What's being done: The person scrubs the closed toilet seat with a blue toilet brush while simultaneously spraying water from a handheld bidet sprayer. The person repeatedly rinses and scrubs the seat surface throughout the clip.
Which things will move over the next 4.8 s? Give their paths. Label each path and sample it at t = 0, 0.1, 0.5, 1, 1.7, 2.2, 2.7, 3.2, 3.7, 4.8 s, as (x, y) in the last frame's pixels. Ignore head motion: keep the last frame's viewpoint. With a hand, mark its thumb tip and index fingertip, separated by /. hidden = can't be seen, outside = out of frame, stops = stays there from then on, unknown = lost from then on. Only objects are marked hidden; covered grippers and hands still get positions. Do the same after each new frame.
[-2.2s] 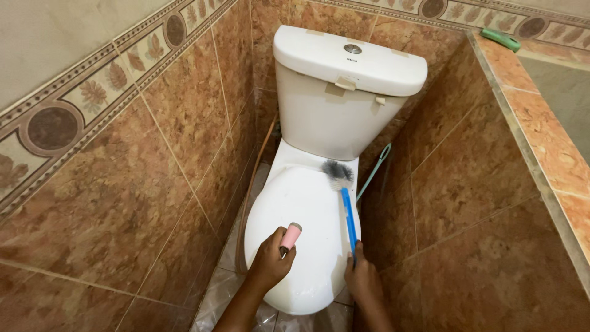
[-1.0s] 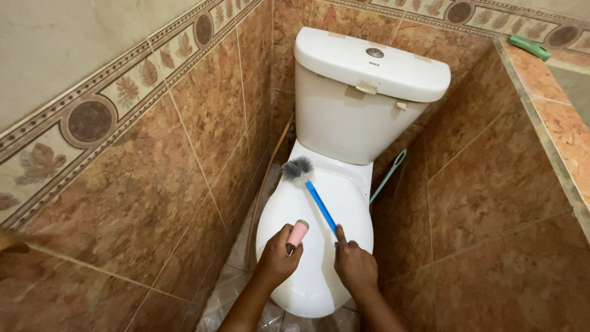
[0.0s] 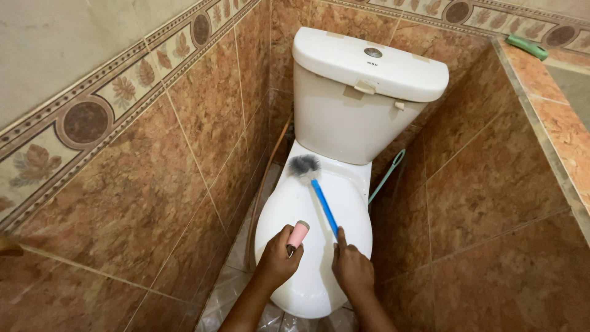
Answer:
blue toilet brush: (323, 200) (320, 202) (334, 201) (346, 208) (372, 226) (383, 213) (344, 221) (326, 218) (314, 216) (297, 203)
pink bidet sprayer: (298, 235) (298, 236) (299, 237) (300, 239) (304, 242) (293, 246) (266, 256) (247, 266) (239, 268) (248, 258)
left hand: (300, 245)/(295, 237) (301, 245)/(295, 237) (302, 247)/(295, 240) (303, 249)/(297, 241) (306, 252)/(301, 244) (295, 254)/(289, 245) (274, 262)/(267, 256) (257, 265)/(253, 263) (248, 266)/(247, 260) (257, 256)/(255, 257)
right hand: (336, 246)/(341, 228) (333, 248)/(338, 230) (345, 248)/(351, 232) (354, 257)/(361, 243) (373, 273)/(375, 264) (384, 269)/(385, 261) (356, 273)/(362, 266) (337, 266)/(345, 257) (329, 262)/(336, 252) (316, 240)/(321, 235)

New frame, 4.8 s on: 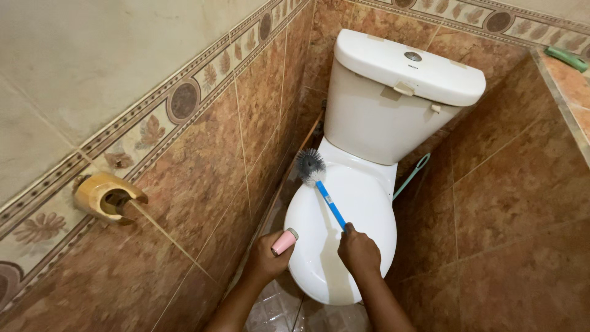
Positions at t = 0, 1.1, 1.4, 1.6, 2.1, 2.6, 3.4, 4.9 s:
blue toilet brush: (327, 197) (346, 209) (335, 230) (331, 236) (361, 203) (342, 233) (352, 228) (360, 220)
pink bidet sprayer: (284, 243) (293, 241) (297, 244) (298, 245) (299, 242) (317, 246) stops
left hand: (293, 242)/(290, 243) (301, 242)/(297, 243) (305, 245)/(299, 246) (306, 246)/(301, 247) (308, 243)/(301, 244) (323, 249)/(315, 250) (330, 251)/(323, 249) (327, 250)/(317, 253)
right hand: (344, 234)/(348, 231) (357, 262)/(364, 255) (345, 288)/(353, 276) (342, 295)/(350, 283) (371, 250)/(377, 245) (351, 294)/(359, 285) (357, 284)/(363, 278) (364, 276)/(371, 270)

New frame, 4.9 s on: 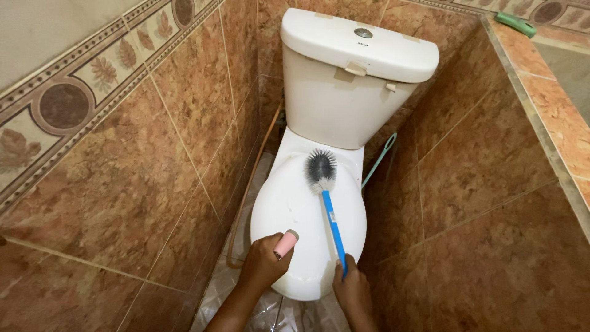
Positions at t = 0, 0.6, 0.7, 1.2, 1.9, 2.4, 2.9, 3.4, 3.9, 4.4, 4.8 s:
blue toilet brush: (330, 207) (325, 209) (327, 209) (331, 209) (332, 216) (335, 221) (341, 229) (326, 227) (351, 220) (362, 214) (342, 203)
pink bidet sprayer: (286, 244) (305, 255) (305, 261) (303, 267) (304, 274) (308, 280) (314, 291) (307, 300) (292, 277) (295, 264) (291, 241)
left hand: (292, 245)/(283, 249) (299, 271)/(299, 241) (300, 279)/(300, 247) (272, 318)/(267, 279) outside/(229, 295) outside/(228, 307) outside/(241, 304) (312, 317)/(317, 289) (296, 283)/(286, 288) (297, 267)/(287, 273) (296, 243)/(288, 251)
right hand: (338, 262)/(345, 255) (304, 255)/(315, 262) (304, 260)/(316, 260) (305, 264)/(318, 263) (306, 269)/(317, 267) (310, 276)/(322, 273) (316, 287)/(328, 283) (304, 299)/(318, 287) (365, 290)/(360, 285) (370, 280)/(373, 270) (355, 268)/(360, 249)

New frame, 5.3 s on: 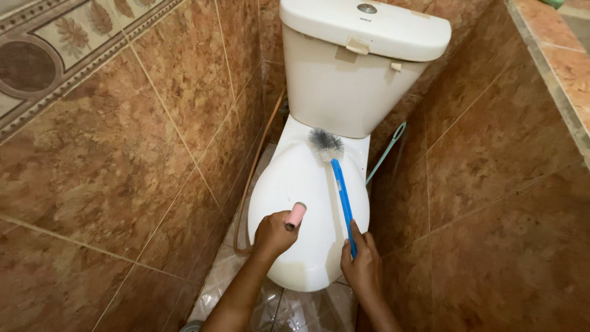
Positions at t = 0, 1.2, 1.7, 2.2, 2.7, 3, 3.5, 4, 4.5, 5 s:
blue toilet brush: (341, 183) (338, 181) (343, 180) (346, 181) (348, 182) (346, 181) (359, 184) (363, 186) stops
pink bidet sprayer: (295, 216) (308, 215) (307, 214) (305, 212) (308, 213) (309, 214) (312, 214) (316, 220) stops
left hand: (297, 220)/(290, 228) (305, 222)/(298, 227) (304, 222)/(298, 228) (303, 219)/(297, 228) (305, 220)/(298, 228) (306, 221)/(299, 229) (309, 221)/(302, 229) (310, 226)/(305, 232) stops
right hand: (348, 241)/(354, 219) (344, 231)/(347, 213) (346, 231)/(351, 213) (345, 231)/(351, 214) (349, 232)/(354, 215) (354, 229)/(357, 213) (363, 230)/(367, 215) (363, 228)/(369, 215) (362, 234)/(374, 222) (359, 243)/(370, 243)

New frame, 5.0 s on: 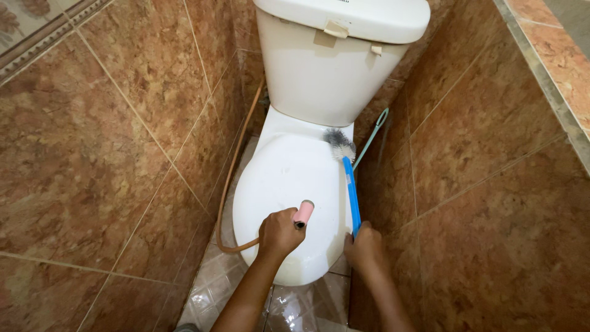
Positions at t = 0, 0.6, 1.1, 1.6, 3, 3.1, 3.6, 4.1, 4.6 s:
blue toilet brush: (351, 180) (352, 175) (354, 173) (321, 168) (309, 195) (298, 202) (323, 184) (326, 189) (369, 168)
pink bidet sprayer: (303, 213) (303, 213) (303, 214) (296, 209) (263, 223) (263, 222) (277, 219) (283, 212) (288, 220)
left hand: (300, 222)/(294, 227) (299, 222)/(295, 227) (299, 223)/(293, 226) (295, 218)/(287, 224) (264, 226)/(259, 232) (264, 226)/(260, 233) (277, 221)/(272, 227) (284, 219)/(278, 224) (285, 221)/(278, 234)
right hand: (348, 234)/(359, 234) (353, 224)/(365, 230) (358, 217)/(364, 226) (346, 217)/(341, 225) (332, 253)/(337, 245) (320, 259)/(326, 251) (343, 237)/(348, 230) (341, 245)/(347, 243) (376, 228)/(375, 232)

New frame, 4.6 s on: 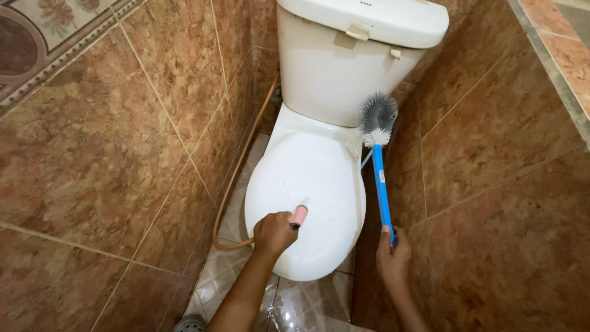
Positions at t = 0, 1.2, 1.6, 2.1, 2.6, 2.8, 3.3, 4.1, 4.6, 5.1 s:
blue toilet brush: (380, 169) (357, 176) (354, 175) (354, 176) (346, 179) (339, 181) (338, 182) (346, 177) stops
pink bidet sprayer: (299, 217) (260, 206) (287, 210) (305, 223) (301, 216) (293, 211) (291, 210) (287, 209) (288, 209) (285, 212)
left hand: (295, 218)/(288, 230) (261, 210)/(259, 216) (283, 217)/(279, 220) (297, 230)/(294, 236) (297, 225)/(292, 226) (290, 218)/(286, 223) (289, 218)/(284, 222) (287, 214)/(281, 221) (288, 216)/(282, 220) (285, 218)/(278, 224)
right hand: (385, 227)/(383, 231) (370, 229)/(370, 232) (369, 230)/(371, 232) (371, 228)/(371, 233) (364, 230)/(365, 233) (357, 235)/(361, 232) (352, 235)/(358, 236) (359, 236)/(365, 233) (360, 233)/(366, 214) (361, 230)/(367, 222)

